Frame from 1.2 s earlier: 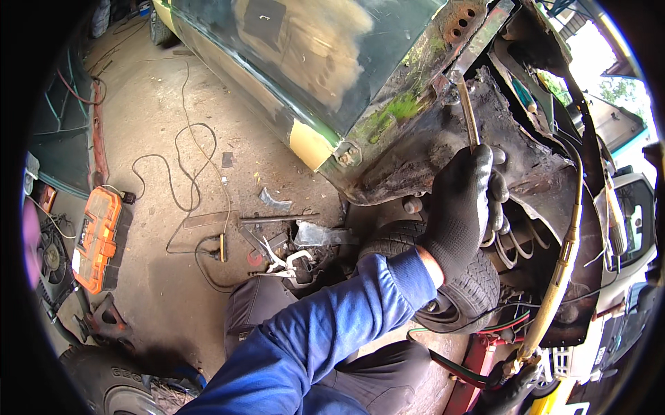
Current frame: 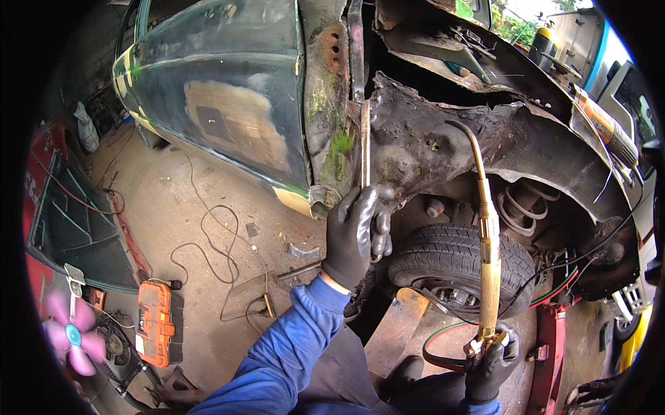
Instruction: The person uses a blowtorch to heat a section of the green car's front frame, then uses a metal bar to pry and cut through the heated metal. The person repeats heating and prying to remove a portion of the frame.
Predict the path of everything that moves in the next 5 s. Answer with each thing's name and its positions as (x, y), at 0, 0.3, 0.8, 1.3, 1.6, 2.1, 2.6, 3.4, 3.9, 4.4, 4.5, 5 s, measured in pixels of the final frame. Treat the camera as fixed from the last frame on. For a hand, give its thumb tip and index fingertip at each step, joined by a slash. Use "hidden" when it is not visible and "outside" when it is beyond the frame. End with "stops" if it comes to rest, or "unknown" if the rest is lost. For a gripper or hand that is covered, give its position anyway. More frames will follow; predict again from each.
brass blowtorch: (489, 254) (472, 262) (440, 268) (415, 275) (407, 279) (390, 286) (393, 301) (551, 242) (584, 223) (604, 189) (618, 176) (654, 172)
metal chisel bar: (366, 171) (360, 175) (301, 225) hidden hidden hidden (285, 332) stops
left hand: (370, 187)/(391, 195) (360, 189)/(389, 196) (316, 253)/(322, 255) (274, 352)/(269, 352) (278, 352)/(273, 353) (277, 349)/(272, 349) (271, 368)/(267, 371) (337, 301)/(331, 302) outside outside outside outside
right hand: (500, 343)/(495, 327) (485, 343)/(480, 329) (467, 346)/(464, 334) (446, 345)/(446, 332) (442, 346)/(439, 333) (428, 351)/(427, 336) (449, 358)/(446, 339) (621, 311)/(609, 293) (651, 280)/(636, 268) unknown

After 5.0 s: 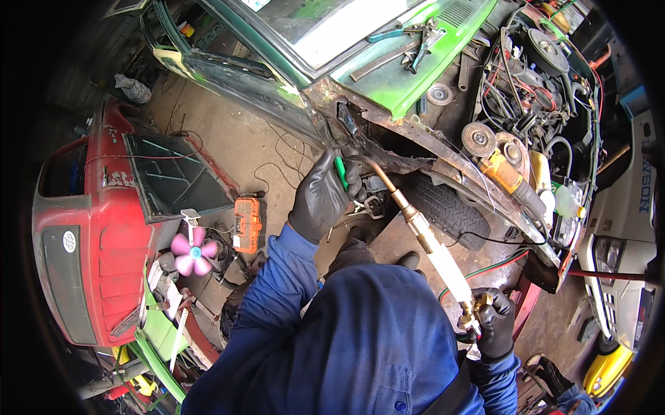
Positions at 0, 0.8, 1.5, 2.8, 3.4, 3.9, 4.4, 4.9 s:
brass blowtorch: (429, 244) (434, 262) (431, 241) (396, 199) (385, 189) (384, 186) (390, 185) (391, 188)
green lighter: (341, 172) (365, 227) hidden hidden hidden hidden hidden hidden
left hand: (328, 151)/(349, 158) (380, 226)/(389, 230) (373, 233)/(377, 244) (342, 122)/(328, 105) (340, 170)/(333, 154) (346, 212)/(342, 202) (351, 179)/(345, 174) (358, 168)/(356, 168)
right hand: (483, 305)/(471, 297) (488, 309)/(475, 304) (473, 294)/(463, 290) (421, 248)/(417, 248) (411, 240)/(407, 235) (416, 227)/(405, 235) (417, 228)/(408, 233) (418, 234)/(409, 240)

